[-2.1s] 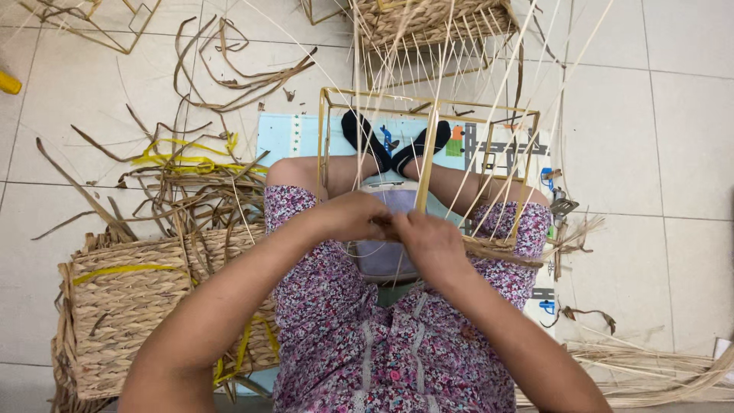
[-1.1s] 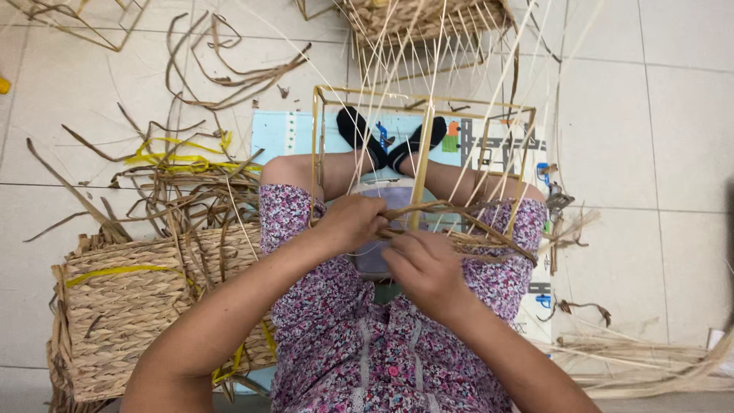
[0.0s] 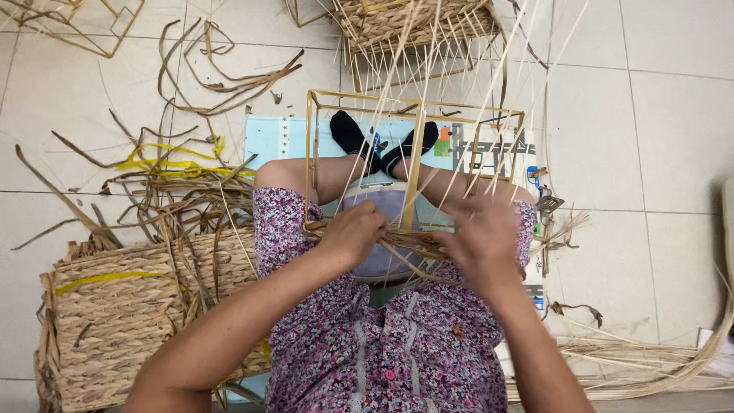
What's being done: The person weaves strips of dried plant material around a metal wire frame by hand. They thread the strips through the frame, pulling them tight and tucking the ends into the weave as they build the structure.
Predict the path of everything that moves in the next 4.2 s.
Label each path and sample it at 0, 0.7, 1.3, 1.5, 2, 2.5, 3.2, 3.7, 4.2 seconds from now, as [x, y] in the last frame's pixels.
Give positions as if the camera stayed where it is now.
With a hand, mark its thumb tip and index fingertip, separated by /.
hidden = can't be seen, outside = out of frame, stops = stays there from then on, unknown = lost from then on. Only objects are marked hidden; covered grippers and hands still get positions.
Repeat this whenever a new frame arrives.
gold wire basket frame with partial weave: [413, 174] [410, 173] [408, 174] [410, 172] [405, 170] [419, 186] [394, 182] [395, 180] [386, 168]
dried brown plant strip: hidden hidden hidden hidden hidden hidden [172, 269] [336, 270] [405, 238]
left hand: [377, 229]/[380, 228] [384, 219]/[385, 217] [380, 243]/[395, 228] [392, 234]/[392, 229] [388, 226]/[384, 219] [405, 240]/[402, 238] [174, 305]/[179, 299] [304, 293]/[302, 282] [340, 249]/[343, 234]
right hand: [434, 234]/[447, 205] [414, 252]/[416, 239] [412, 241]/[416, 230] [438, 220]/[420, 219] [402, 252]/[398, 239] [409, 257]/[413, 247] [399, 247]/[407, 243] [369, 257]/[361, 255] [576, 213]/[560, 204]

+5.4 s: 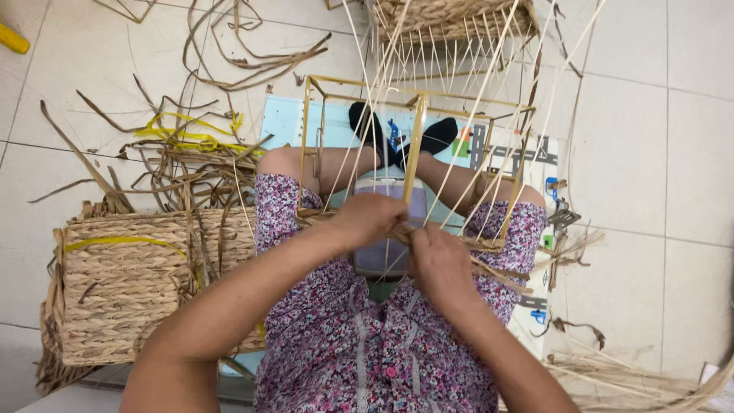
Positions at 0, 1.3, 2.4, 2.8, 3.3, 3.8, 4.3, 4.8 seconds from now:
dried brown plant strip: [459, 255] [476, 190] [378, 175] [375, 182] [458, 204] [481, 215] [485, 245] hidden
left hand: [395, 218]/[395, 216] [396, 213]/[393, 210] [401, 228]/[408, 216] [400, 234]/[412, 222] [407, 232]/[409, 225] [417, 221]/[420, 220] [418, 219]/[418, 217] [416, 237]/[429, 224]
right hand: [413, 247]/[416, 237] [417, 193]/[414, 186] [442, 230]/[447, 233] [435, 200]/[445, 190] [517, 231]/[525, 233] [587, 241]/[570, 240] [437, 262]/[447, 249] [466, 245]/[462, 232]

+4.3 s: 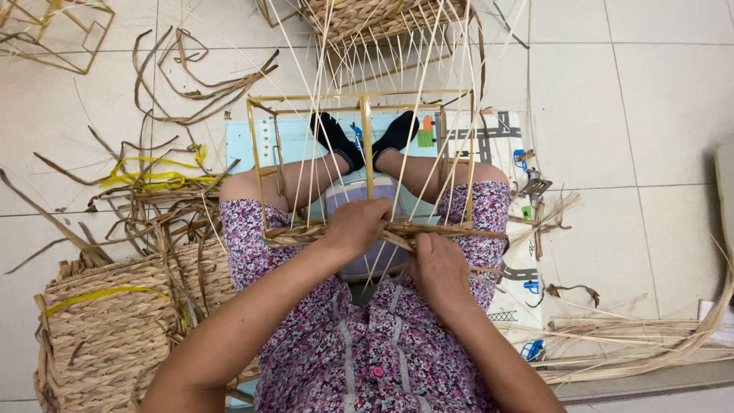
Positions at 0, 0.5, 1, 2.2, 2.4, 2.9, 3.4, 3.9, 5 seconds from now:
left hand: [384, 217]/[384, 215] [384, 235]/[395, 220] [386, 226]/[386, 221] [390, 222]/[383, 216] [401, 231]/[401, 224] [403, 225]/[401, 220] [393, 242]/[398, 232] [407, 227]/[403, 221] [201, 260]/[194, 263]
right hand: [410, 256]/[418, 241] [433, 234]/[427, 222] [404, 230]/[402, 221] [420, 234]/[421, 225] [404, 251]/[410, 239] [482, 195]/[498, 179] [440, 195]/[440, 200] [482, 239]/[517, 182] [424, 232]/[429, 221]

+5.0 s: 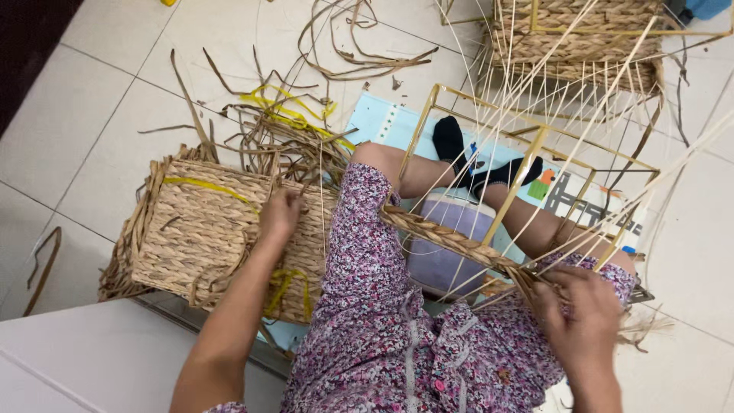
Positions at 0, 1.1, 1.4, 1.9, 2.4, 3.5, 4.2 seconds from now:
dried brown plant strip: [275, 184] [514, 270] [634, 337] hidden hidden hidden hidden
dried brown plant strip: hidden hidden [265, 194] [270, 215] [479, 254] [537, 284] [537, 293]
left hand: [301, 201]/[294, 200] [326, 268]/[328, 273] [275, 212]/[267, 223] [301, 241]/[299, 244] [360, 241]/[365, 237] [506, 276]/[515, 268] [528, 281]/[538, 277]
right hand: [544, 285]/[555, 277] [658, 251]/[652, 225] outside [530, 254]/[520, 255] [627, 271]/[629, 272] [533, 305]/[542, 276] [542, 291]/[546, 280]

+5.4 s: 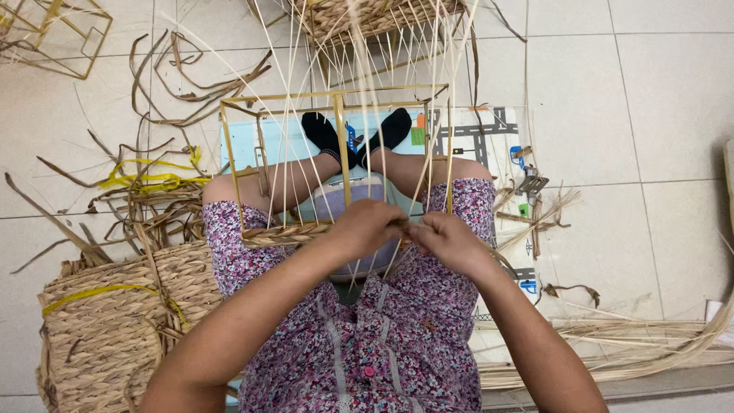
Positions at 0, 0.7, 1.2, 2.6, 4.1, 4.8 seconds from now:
gold wire basket frame with partial weave: [343, 166] [347, 165] [338, 168] [359, 167] [345, 165] [346, 166]
long dried brown plant strip: [155, 273] [155, 273] [155, 273] [381, 220] [441, 230] [453, 247]
left hand: [398, 241]/[401, 231] [411, 221]/[406, 213] [404, 218]/[401, 221] [218, 268]/[221, 258] [418, 219]/[420, 212] [416, 219]/[415, 214]
right hand: [414, 233]/[414, 239] [436, 235]/[441, 189] [427, 235]/[426, 229] [499, 184]/[491, 195] [426, 247]/[436, 236] [425, 225]/[422, 218]

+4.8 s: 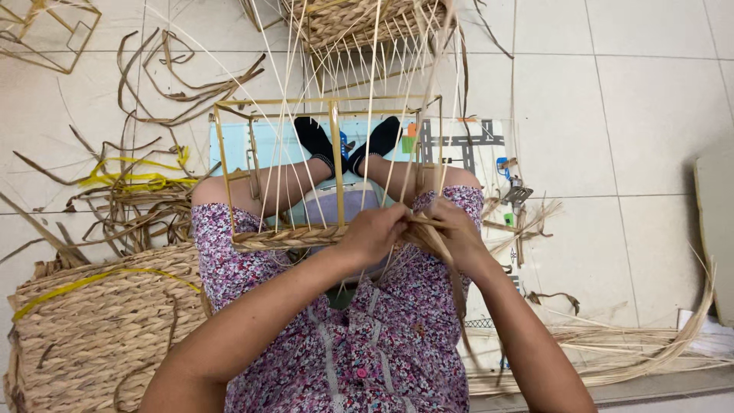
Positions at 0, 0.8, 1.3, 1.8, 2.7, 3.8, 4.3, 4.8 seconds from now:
left hand: [406, 224]/[404, 219] [412, 221]/[411, 219] [411, 232]/[410, 227] [418, 220]/[415, 224] [414, 231]/[418, 228] [416, 227]/[415, 220] [426, 225]/[424, 222] [426, 217]/[421, 210]
right hand: [414, 231]/[411, 223] [442, 223]/[447, 203] [414, 217]/[417, 216] [436, 237]/[439, 231] [434, 258]/[435, 251] [464, 209]/[456, 222] [447, 225]/[460, 187] [457, 227]/[461, 229]

